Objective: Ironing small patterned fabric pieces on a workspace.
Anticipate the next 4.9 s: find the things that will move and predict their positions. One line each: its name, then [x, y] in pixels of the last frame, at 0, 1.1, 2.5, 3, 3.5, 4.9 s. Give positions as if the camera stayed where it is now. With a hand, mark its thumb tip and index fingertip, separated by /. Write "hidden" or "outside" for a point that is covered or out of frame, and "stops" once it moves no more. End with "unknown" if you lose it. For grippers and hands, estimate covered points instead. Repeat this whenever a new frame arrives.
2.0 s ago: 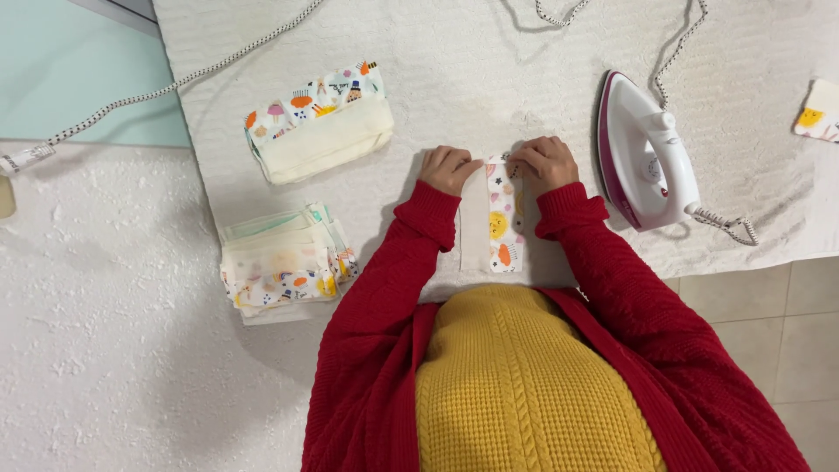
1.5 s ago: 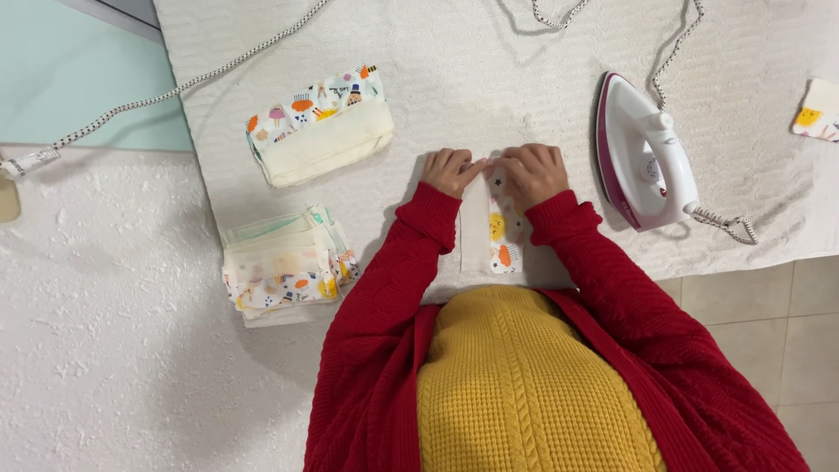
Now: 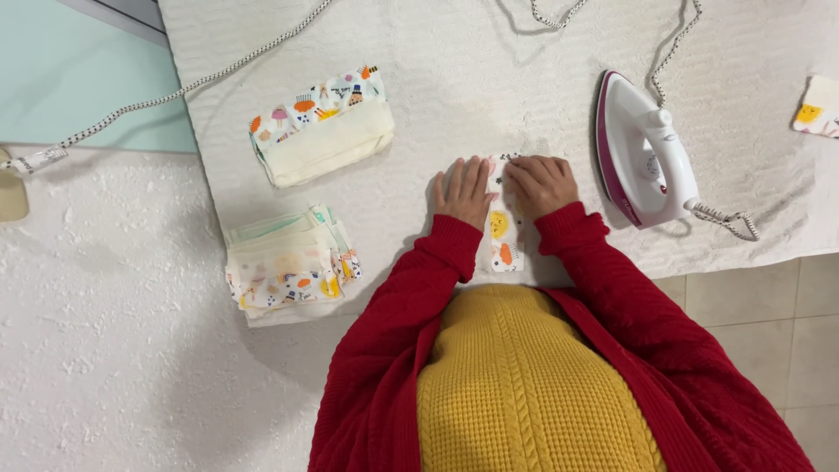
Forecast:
white and magenta iron: [646, 151] [566, 169] [489, 146] stops
patterned and cream fabric piece: [496, 216] [496, 221] [513, 239] stops
left hand: [494, 196]/[485, 161] [488, 195]/[486, 165] [433, 193]/[436, 191] [434, 193]/[437, 190] [414, 204]/[419, 189] [432, 192]/[431, 189]
right hand: [509, 178]/[510, 164] [554, 184]/[588, 164] [469, 169]/[498, 144] stops

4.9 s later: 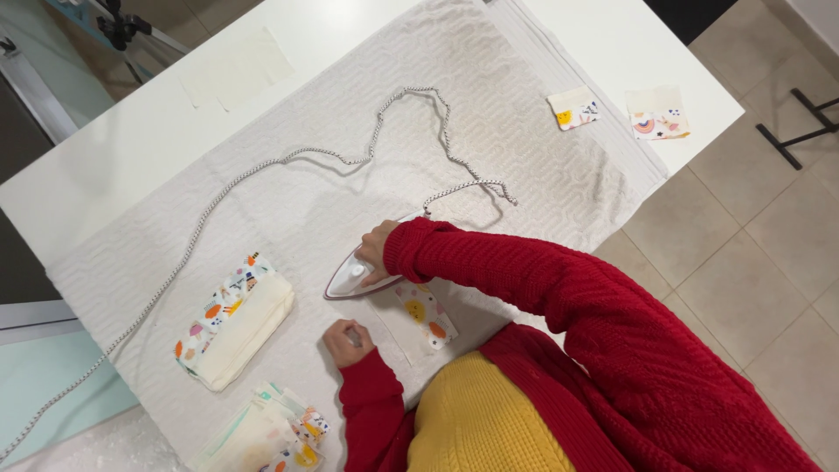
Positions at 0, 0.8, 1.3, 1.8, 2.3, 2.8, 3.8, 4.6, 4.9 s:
white and magenta iron: [368, 265] [345, 300] stops
left hand: [353, 325]/[349, 323] [365, 315]/[371, 303] [384, 330]/[391, 320] [388, 338]/[394, 332] [393, 348]/[394, 340] [393, 348]/[395, 344] [389, 343]/[404, 336] [399, 343]/[402, 330] [378, 324]/[387, 315]
right hand: [367, 289]/[379, 258] [396, 277]/[374, 285] [410, 290]/[389, 301] [421, 295]/[397, 308] [421, 303]/[396, 314] [422, 301]/[397, 318] [423, 304]/[397, 314] [428, 300]/[403, 312] [405, 254]/[379, 257]

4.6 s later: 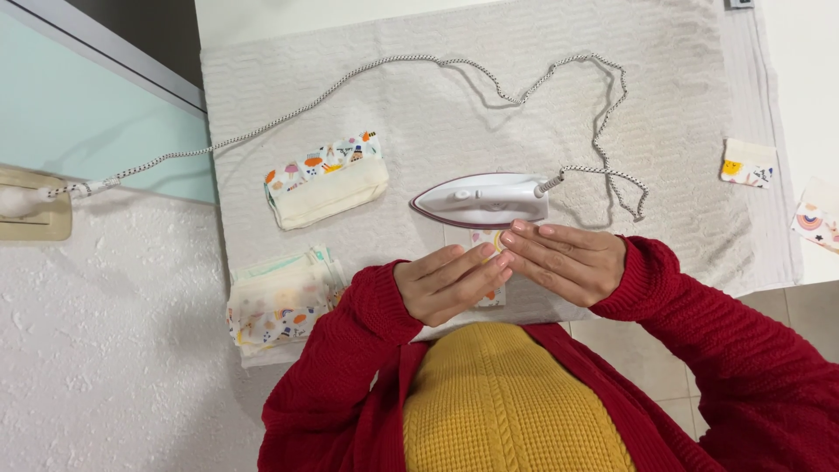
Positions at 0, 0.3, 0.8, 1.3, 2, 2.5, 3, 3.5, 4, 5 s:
white and magenta iron: [481, 201] [481, 201] [480, 201] [554, 202] [571, 200] stops
patterned and cream fabric piece: [489, 295] [489, 295] [489, 295] [489, 295] [498, 247] [459, 226] [438, 256] [444, 250] stops
left hand: [493, 270]/[506, 259] [470, 248]/[489, 243] [407, 219]/[414, 212] [450, 226]/[451, 207] [472, 211]/[469, 206] [406, 230]/[387, 209] [441, 299]/[435, 285] [442, 214]/[435, 204] [431, 216]/[429, 210] [419, 227]/[427, 215]
right hand: [534, 250]/[509, 246] [525, 202]/[505, 190] [480, 208]/[467, 185] [549, 200]/[549, 175] [520, 265]/[528, 242] [488, 258]/[487, 214] [454, 221]/[446, 192] [466, 210]/[460, 189] [460, 211]/[458, 195] [454, 214]/[452, 210]

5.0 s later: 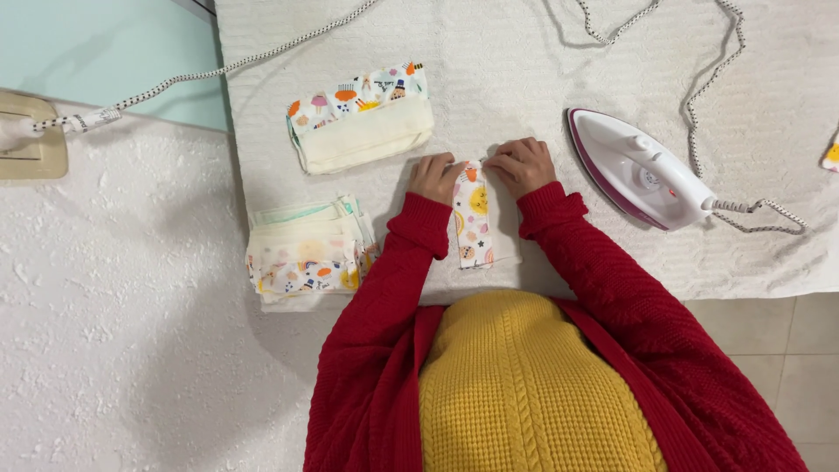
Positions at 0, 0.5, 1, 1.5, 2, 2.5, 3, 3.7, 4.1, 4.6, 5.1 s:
white and magenta iron: [640, 169] [640, 169] [640, 169] [640, 169] [640, 169] [601, 174] [570, 174] [514, 165] [484, 165] [470, 165] [468, 164]
patterned and cream fabric piece: [485, 214] [488, 218] [489, 218] [490, 220] [489, 223] [488, 227] [487, 226] [477, 237] stops
left hand: [451, 177]/[461, 165] [480, 198]/[481, 168] [483, 197]/[482, 164] [489, 203]/[485, 168] [497, 202]/[495, 165] [500, 202]/[498, 165] [493, 201]/[485, 169] [452, 201]/[436, 174] [407, 196]/[403, 178] [413, 206]/[416, 202] [420, 212]/[430, 217]
right hand: [492, 167]/[490, 163] [492, 166]/[492, 155] [509, 164]/[507, 160] [514, 165]/[509, 162] [579, 144]/[578, 138] [585, 172]/[620, 148] [556, 188]/[585, 162] [503, 182]/[526, 155] [470, 185]/[498, 164] [448, 191]/[474, 164] [446, 189]/[473, 166]

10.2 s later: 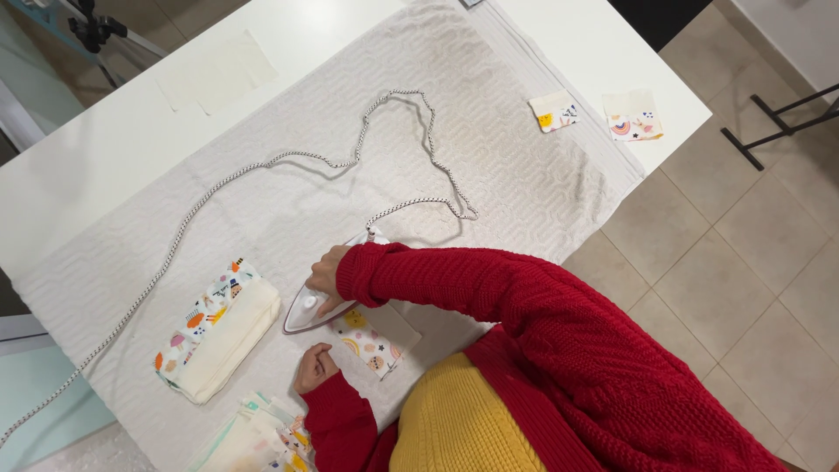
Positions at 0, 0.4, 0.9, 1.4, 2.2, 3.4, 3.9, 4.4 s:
white and magenta iron: [323, 290] [323, 289] [323, 289] [324, 289] [324, 287] [368, 268] [432, 244] [409, 258]
patterned and cream fabric piece: [378, 337] [378, 337] [378, 337] [378, 337] [378, 337] [378, 337] [368, 336] [342, 345]
left hand: [319, 350]/[326, 346] [318, 350]/[325, 347] [317, 350]/[326, 347] [317, 350]/[325, 346] [317, 348]/[325, 344] [312, 350]/[313, 343] [334, 307]/[329, 306] [309, 316]/[301, 318]
right hand: [322, 320]/[333, 286] [323, 320]/[332, 286] [321, 319]/[335, 285] [321, 320]/[335, 285] [322, 319]/[333, 285] [354, 287]/[378, 256] [412, 254]/[437, 225] [360, 333]/[356, 298]

